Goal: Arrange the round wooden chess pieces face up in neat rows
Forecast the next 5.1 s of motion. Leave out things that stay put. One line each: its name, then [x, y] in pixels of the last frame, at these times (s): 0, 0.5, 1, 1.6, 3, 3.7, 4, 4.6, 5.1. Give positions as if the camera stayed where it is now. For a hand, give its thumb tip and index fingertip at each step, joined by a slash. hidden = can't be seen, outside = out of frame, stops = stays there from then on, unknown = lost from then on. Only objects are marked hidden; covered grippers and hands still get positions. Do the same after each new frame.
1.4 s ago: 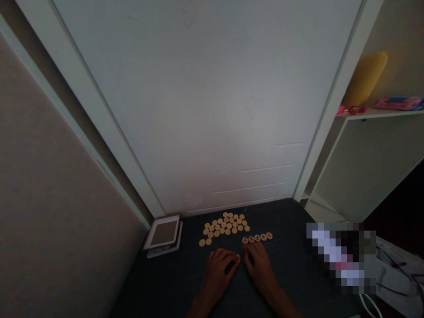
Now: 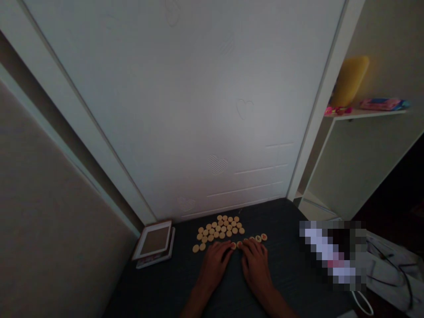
round wooden chess piece with dark character: [202, 246] [203, 245] [222, 258] [231, 263] [229, 262] [230, 258] [230, 260] stops
left hand: [230, 252]/[234, 245] [204, 257]/[207, 247] [222, 264]/[227, 260] [226, 269]/[232, 263] [227, 268]/[231, 260] [227, 266]/[231, 259] [226, 266]/[230, 259] [229, 269]/[234, 259] [231, 269]/[233, 262]
right hand: [248, 254]/[238, 245] [240, 265]/[232, 262] [238, 267]/[232, 265] [236, 269]/[229, 263] [233, 266]/[228, 261] [234, 263]/[228, 258] [234, 263]/[229, 259] [232, 264]/[231, 260] [233, 263]/[232, 265]

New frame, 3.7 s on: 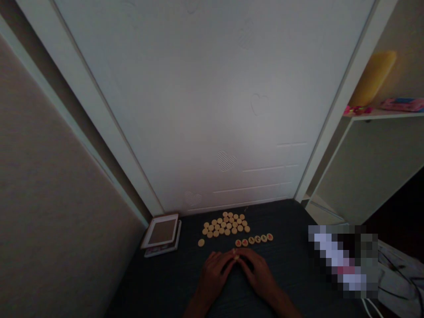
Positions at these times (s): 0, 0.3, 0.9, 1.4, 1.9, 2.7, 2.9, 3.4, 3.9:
round wooden chess piece with dark character: [236, 256] [236, 258] [237, 259] [236, 261] [238, 259] [236, 258] [238, 261] [237, 260] [229, 249]
left hand: [232, 263]/[237, 256] [232, 263]/[236, 257] [234, 267]/[239, 257] [236, 267]/[238, 260] [235, 268]/[240, 259] [235, 266]/[239, 255] [235, 269]/[240, 258] [235, 267]/[241, 259] [228, 255]/[231, 246]

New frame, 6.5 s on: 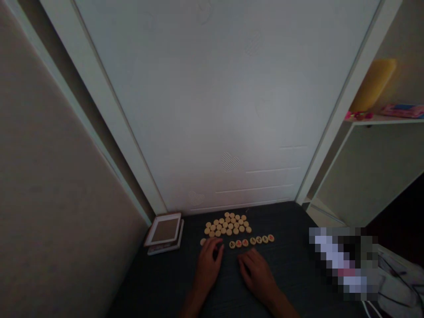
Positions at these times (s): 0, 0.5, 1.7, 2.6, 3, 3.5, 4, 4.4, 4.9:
round wooden chess piece with red character: [203, 241] [208, 245] [236, 262] [237, 259] [236, 257] stops
left hand: [221, 247]/[223, 241] [210, 249]/[210, 246] [236, 265]/[238, 264] [237, 258]/[240, 256] stops
right hand: [243, 263]/[236, 260] [243, 265]/[237, 264] [242, 269]/[234, 264] [240, 265]/[236, 255] [240, 265]/[236, 253] [241, 265]/[236, 249] [242, 263]/[236, 251] stops

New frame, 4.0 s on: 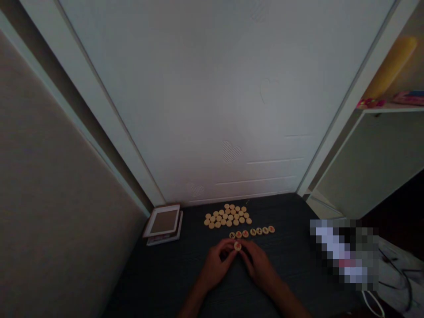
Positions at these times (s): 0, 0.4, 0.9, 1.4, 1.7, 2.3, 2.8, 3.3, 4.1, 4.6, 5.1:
right hand: [242, 253]/[236, 242] [243, 254]/[237, 242] [242, 254]/[236, 244] [241, 255]/[235, 245] [241, 255]/[236, 244] [241, 252]/[238, 245] [241, 250]/[240, 251] stops

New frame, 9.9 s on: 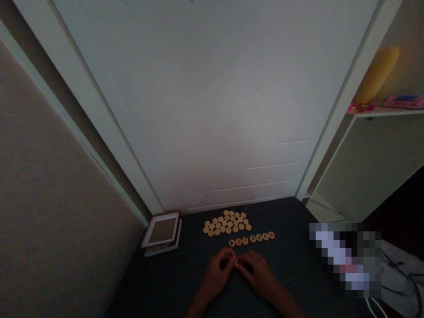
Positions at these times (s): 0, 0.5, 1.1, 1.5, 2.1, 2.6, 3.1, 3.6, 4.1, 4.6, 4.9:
round wooden chess piece with red character: [235, 261] [235, 256] [224, 246] [223, 247] [223, 247] stops
left hand: [237, 257]/[237, 260] [237, 257]/[239, 254] [224, 248]/[227, 246] [223, 247]/[225, 245] [224, 250]/[225, 247] [224, 250]/[226, 247] [223, 249]/[227, 246] [224, 250]/[226, 245] [224, 249]/[226, 246] [217, 247]/[217, 242] [208, 241]/[211, 231]
right hand: [237, 267]/[234, 263] [239, 263]/[235, 259] [241, 260]/[237, 258] [241, 261]/[237, 260] [243, 259]/[237, 251] [237, 265]/[233, 246] [236, 265]/[233, 245] [237, 264]/[234, 246] [237, 264]/[234, 246] [241, 263]/[236, 260] [242, 263]/[237, 264]

